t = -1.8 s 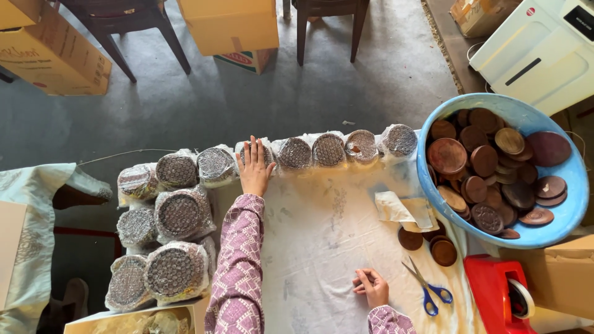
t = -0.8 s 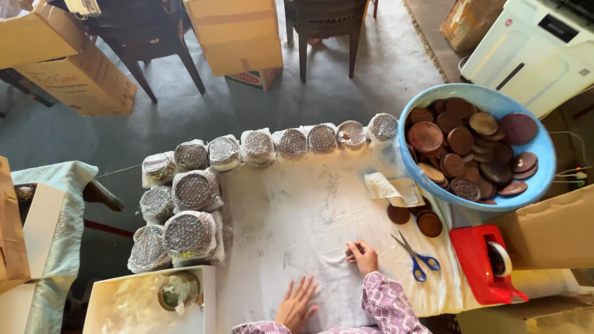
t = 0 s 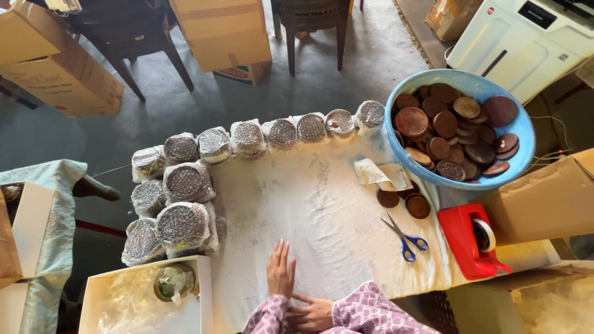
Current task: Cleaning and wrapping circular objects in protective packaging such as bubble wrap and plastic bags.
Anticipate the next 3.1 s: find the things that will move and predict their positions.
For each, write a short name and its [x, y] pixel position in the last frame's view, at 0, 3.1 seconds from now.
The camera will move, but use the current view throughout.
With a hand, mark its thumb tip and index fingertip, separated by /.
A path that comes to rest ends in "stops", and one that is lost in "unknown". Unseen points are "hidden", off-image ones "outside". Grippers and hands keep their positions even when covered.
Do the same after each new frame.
white wiping cloth: [381, 175] [341, 194]
right hand: outside/[289, 325] [326, 218]/[331, 198]

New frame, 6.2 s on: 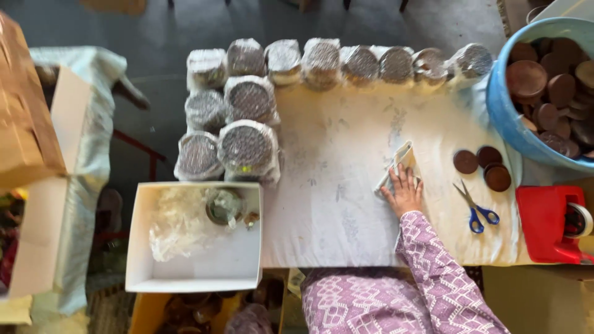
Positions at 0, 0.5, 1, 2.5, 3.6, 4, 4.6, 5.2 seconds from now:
white wiping cloth: [399, 167] [388, 175] [382, 189] [406, 216] [373, 175] [407, 173] [368, 174] [374, 176]
round brown wooden container: hidden hidden [304, 319] [410, 183] [391, 190] [400, 188] stops
right hand: [381, 189]/[391, 167] [370, 195]/[385, 171] [384, 189]/[387, 182] [413, 217]/[417, 210] [371, 194]/[373, 180] [415, 185]/[418, 178] [360, 194]/[364, 170] [362, 187]/[375, 162]

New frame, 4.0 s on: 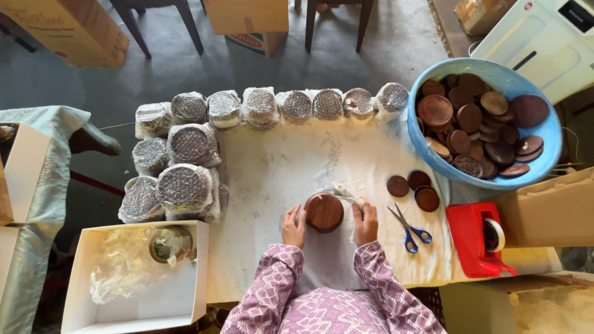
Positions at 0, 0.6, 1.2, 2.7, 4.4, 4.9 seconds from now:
white wiping cloth: [349, 195] [315, 199] [322, 201] [334, 220] [322, 219] [315, 218]
round brown wooden container: [324, 212] [321, 215] [323, 213] [334, 203] stops
left hand: [302, 212]/[301, 205] [327, 243]/[302, 209] [331, 247]/[300, 207] [321, 231]/[311, 227] [302, 228]/[303, 224] [296, 220]/[292, 220]
right hand: [357, 205]/[360, 199] [310, 218]/[311, 196] [312, 212]/[321, 187] [337, 207]/[338, 199] unknown

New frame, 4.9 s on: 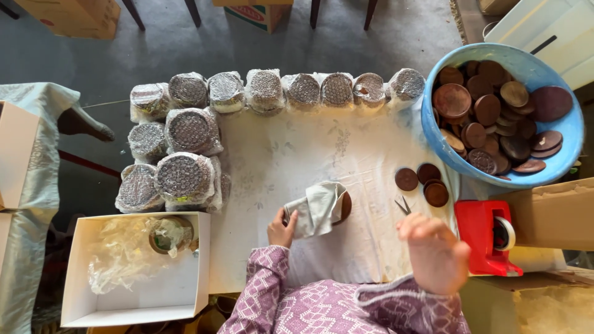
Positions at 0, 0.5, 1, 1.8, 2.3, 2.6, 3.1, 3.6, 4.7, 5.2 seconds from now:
white wiping cloth: [316, 210] [343, 217] [321, 213] [326, 210] [323, 207] [318, 203] [317, 201] [317, 202] [320, 201] [328, 212]
left hand: [296, 211]/[292, 210] [351, 208]/[349, 202] [311, 188]/[310, 183] [318, 209]/[313, 201] [314, 208]/[300, 193] [334, 210]/[340, 192] [338, 211]/[340, 192] [338, 211]/[341, 192] [340, 211]/[340, 191] [322, 207]/[315, 201]
right hand: [464, 249]/[419, 239] [362, 216]/[363, 191] [338, 213]/[331, 212] [343, 206]/[340, 197] [347, 222]/[353, 218] [348, 217]/[351, 217] [347, 218]/[350, 217] [398, 207]/[394, 209] [475, 310]/[492, 315] [425, 262]/[441, 246]

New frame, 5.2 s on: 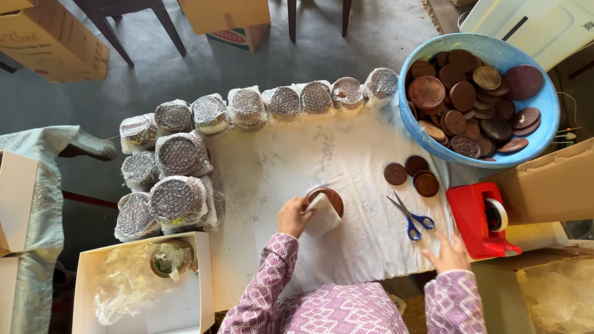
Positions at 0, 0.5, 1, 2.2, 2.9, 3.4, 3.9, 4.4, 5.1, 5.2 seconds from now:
white wiping cloth: [321, 215] [321, 204] [329, 213] [328, 200] [320, 196] [327, 200] [327, 210] [327, 216] [331, 209] [328, 199]
round brown wooden container: [326, 203] [316, 206] stops
left hand: [315, 211]/[307, 206] [319, 212]/[306, 196] [321, 236]/[300, 200] [322, 235]/[300, 200] [321, 232]/[299, 199] [322, 235]/[299, 201] [317, 232]/[300, 200] [319, 234]/[300, 200] stops
right hand: [424, 252]/[438, 234] [329, 213]/[328, 197] [316, 227]/[318, 200] [311, 209]/[317, 185] [306, 206]/[312, 182] [312, 208]/[318, 184] [313, 220]/[317, 195] [314, 226]/[316, 201] [316, 217]/[321, 192] [313, 207]/[320, 184]

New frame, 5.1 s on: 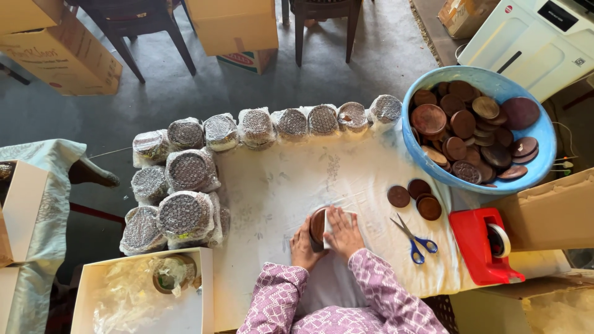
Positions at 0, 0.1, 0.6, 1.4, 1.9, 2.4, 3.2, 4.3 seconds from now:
white wiping cloth: [338, 225] [335, 215] [338, 230] [334, 222] [338, 229] [328, 232] [336, 226] [358, 219]
round brown wooden container: [325, 226] [323, 228] [325, 226] [324, 227] [325, 227] [328, 226] [324, 226] [339, 225]
left hand: [326, 252]/[306, 216] [329, 252]/[305, 216] [326, 252]/[306, 216] [328, 252]/[305, 217] [325, 251]/[306, 217] [322, 250]/[306, 218] [329, 252]/[306, 216] [337, 240]/[324, 220]
right hand: [322, 234]/[327, 209] [319, 223]/[326, 200] [324, 239]/[327, 214] [319, 230]/[324, 205] [322, 239]/[326, 213] [315, 244]/[315, 219] [322, 235]/[327, 210] [361, 203]/[354, 204]

